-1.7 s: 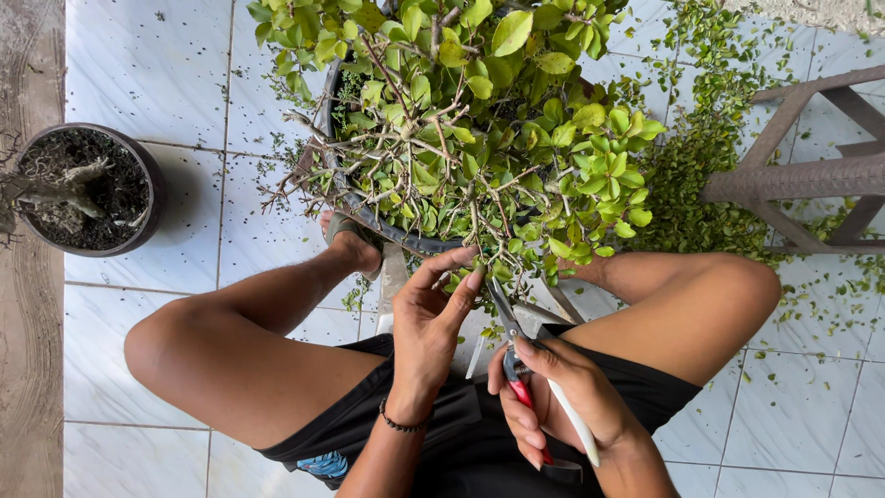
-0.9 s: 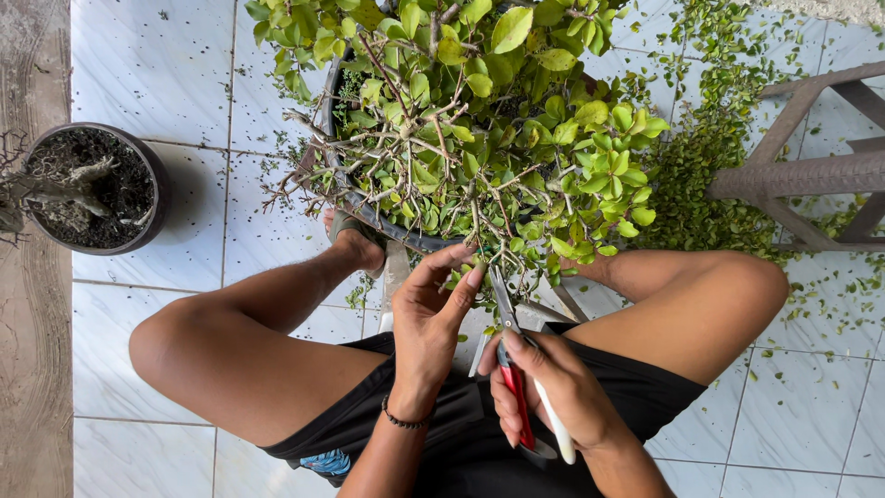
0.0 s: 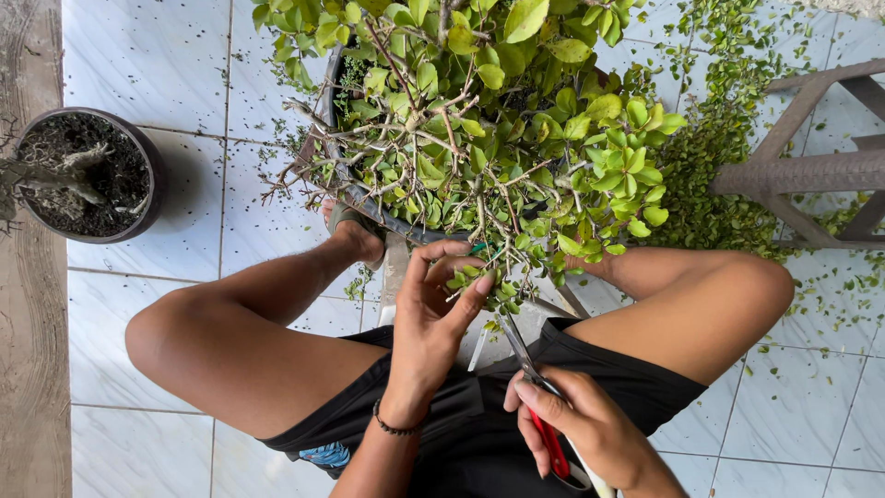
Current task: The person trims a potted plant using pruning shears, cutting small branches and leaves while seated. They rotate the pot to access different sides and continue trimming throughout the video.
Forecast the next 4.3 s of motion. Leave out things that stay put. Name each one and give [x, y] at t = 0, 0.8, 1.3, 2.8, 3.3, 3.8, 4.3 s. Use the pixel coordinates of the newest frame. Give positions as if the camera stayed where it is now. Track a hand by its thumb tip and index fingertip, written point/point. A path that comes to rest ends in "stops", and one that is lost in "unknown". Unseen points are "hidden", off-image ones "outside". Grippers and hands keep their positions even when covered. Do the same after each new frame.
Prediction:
pruning shears with red and white handles: [536, 385] [538, 371] [540, 370] [538, 373] [543, 374] [548, 361] [537, 354]
left hand: [489, 282]/[467, 256] [492, 294]/[476, 265] [492, 295]/[481, 262] [495, 291]/[475, 233] [488, 296]/[476, 240] [517, 308]/[483, 243] [514, 309]/[478, 244]
right hand: [519, 386]/[512, 415] [525, 365]/[518, 402] [539, 364]/[516, 403] [529, 356]/[505, 404] [529, 361]/[514, 406] [529, 356]/[520, 362] [518, 343]/[508, 353]

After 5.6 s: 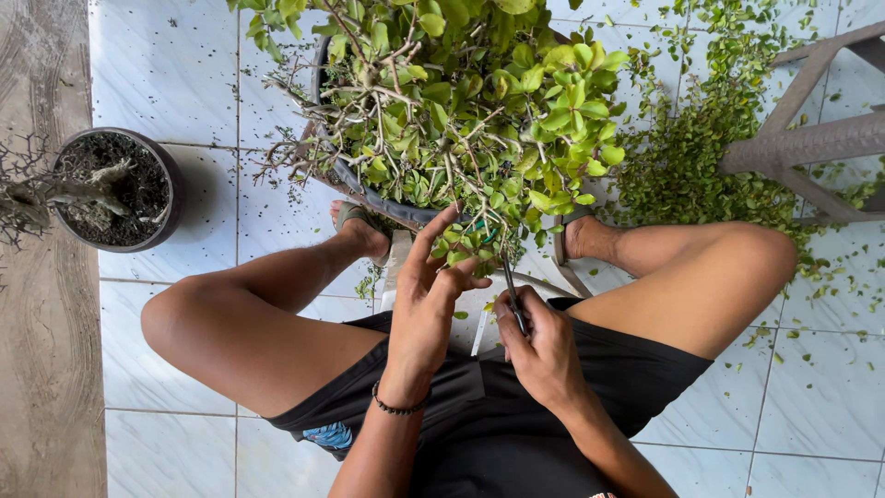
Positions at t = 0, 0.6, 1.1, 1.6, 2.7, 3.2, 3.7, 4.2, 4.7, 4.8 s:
pruning shears with red and white handles: [517, 313] [513, 313] [518, 317] [535, 312] [545, 306] [561, 305] [579, 299] [560, 293] [574, 276] [570, 275]
left hand: [465, 265]/[453, 213] [488, 246]/[463, 200] [489, 250]/[456, 194] [488, 254]/[462, 195] [489, 258]/[463, 194] [488, 254]/[466, 195] [497, 265]/[467, 199] [489, 257]/[461, 198] [466, 261]/[464, 215] [468, 262]/[465, 216]
right hand: [502, 305]/[497, 317] [494, 307]/[493, 315] [499, 310]/[499, 313] [522, 311]/[527, 313] [524, 304]/[527, 309] [537, 308]/[573, 326] [561, 306]/[574, 309] [549, 302]/[571, 306] [575, 279]/[577, 257] [582, 274]/[576, 253]

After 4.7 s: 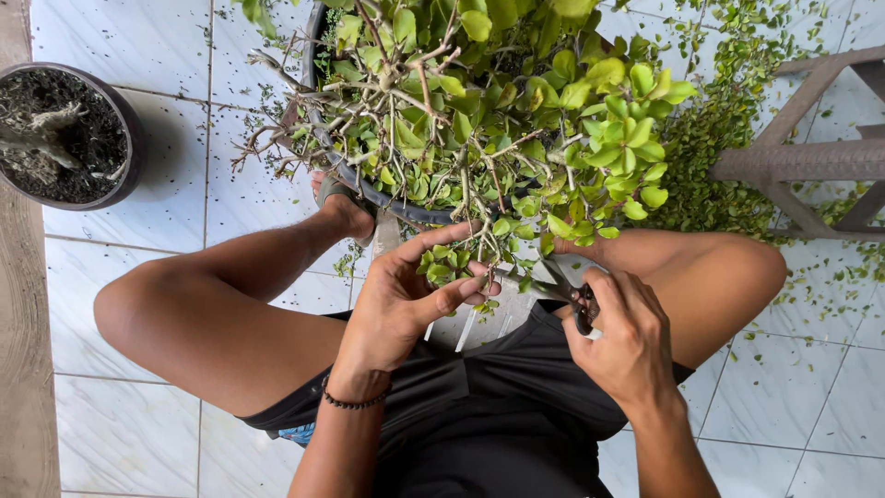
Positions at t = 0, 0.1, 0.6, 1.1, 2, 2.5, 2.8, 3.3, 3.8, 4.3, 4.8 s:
pruning shears with red and white handles: [577, 299] [572, 296] [556, 296] [557, 302] [548, 297] [548, 290] [548, 288] [556, 276] [565, 284] [555, 278] [554, 278]
right hand: [577, 301]/[583, 281] [584, 296]/[582, 275] [560, 304]/[551, 280] [553, 310]/[550, 289] [535, 294]/[532, 275] [544, 295]/[536, 263] [546, 288]/[537, 269] [558, 271]/[557, 240] [598, 280]/[579, 254] [552, 265]/[556, 243] [548, 277]/[547, 256]

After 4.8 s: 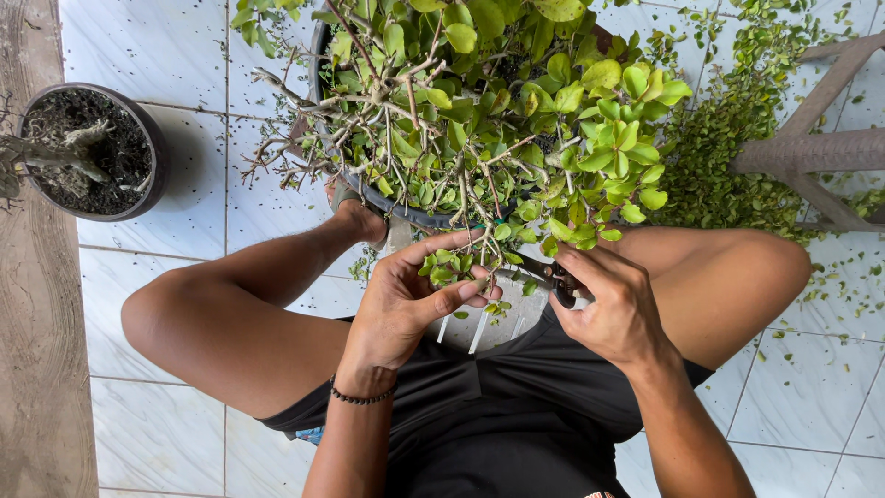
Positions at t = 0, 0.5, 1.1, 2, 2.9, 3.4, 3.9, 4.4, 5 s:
pruning shears with red and white handles: [559, 279] [553, 272] [577, 304] [552, 327] [576, 297] [563, 303] [532, 302] [533, 317] [510, 361]
left hand: [475, 293]/[477, 237] [475, 292]/[476, 238] [451, 240]/[480, 233] [476, 260]/[469, 249] [506, 268]/[486, 242] [486, 290]/[483, 237] [449, 285]/[474, 245] [461, 274]/[465, 244] [459, 273]/[459, 250]
right hand: [553, 279]/[551, 258] [549, 278]/[555, 252] [566, 317]/[561, 293] [541, 342]/[531, 323] [577, 321]/[572, 287] [556, 313]/[561, 288] [525, 312]/[532, 295] [510, 321]/[521, 322] [491, 373]/[475, 376]

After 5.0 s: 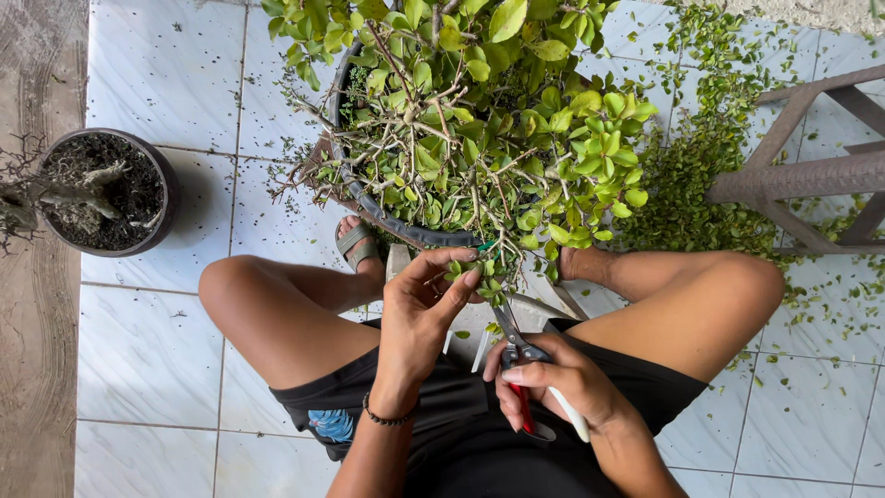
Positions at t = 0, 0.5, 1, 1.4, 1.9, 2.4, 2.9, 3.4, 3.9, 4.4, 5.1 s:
pruning shears with red and white handles: [524, 360] [552, 353] [547, 350] [564, 348] [536, 329] [544, 352] [521, 356] [521, 354] [526, 355] [524, 355] [539, 371]
left hand: [476, 276]/[475, 257] [491, 296]/[472, 245] [482, 304]/[472, 249] [487, 285]/[467, 238] [491, 276]/[491, 255] [473, 275]/[471, 260] [465, 286]/[469, 258] [467, 285]/[466, 259] [471, 291]/[469, 259] [482, 293]/[472, 256] [491, 298]/[454, 246]
right hand: [508, 371]/[492, 377] [541, 362]/[534, 356] [529, 356]/[531, 350] [549, 356]/[546, 352] [514, 318]/[513, 341] [526, 357]/[522, 355] [505, 370]/[488, 380] [500, 355]/[499, 382] [521, 348]/[504, 378] [515, 340]/[500, 375] [519, 375]/[514, 389]

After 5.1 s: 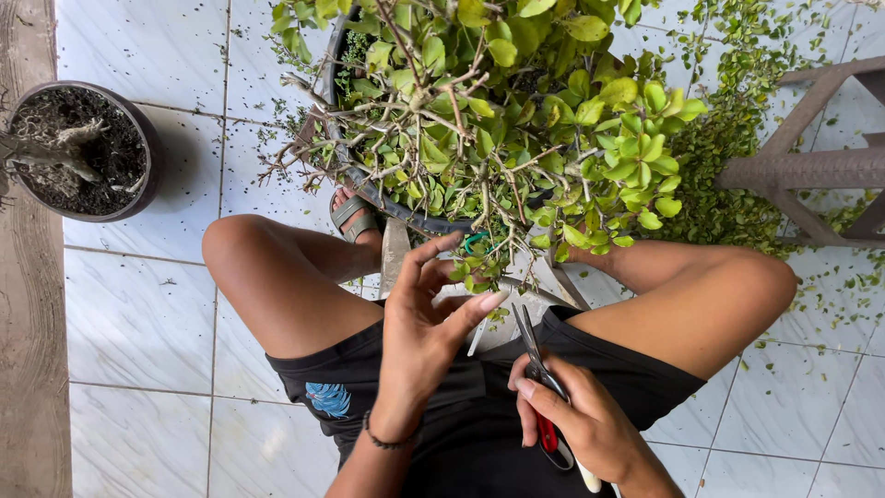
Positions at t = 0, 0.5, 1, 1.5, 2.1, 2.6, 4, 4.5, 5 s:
pruning shears with red and white handles: [542, 378] [553, 376] [514, 351] [515, 339] [546, 353] [544, 358] [553, 374] [518, 356] [530, 356]
left hand: [497, 302]/[458, 242] [486, 301]/[429, 265] [490, 294]/[483, 285] [467, 298]/[459, 284] [509, 311]/[505, 284] [498, 309]/[497, 318] [488, 308]/[488, 317] [485, 291]/[481, 283] [471, 284]/[470, 265]
right hand: [522, 382]/[515, 393] [533, 378]/[530, 389] [492, 346]/[489, 365] [491, 331]/[495, 357] [526, 354]/[520, 363] [525, 361]/[518, 368] [533, 373]/[529, 381] [493, 361]/[506, 398] [511, 357]/[496, 368]

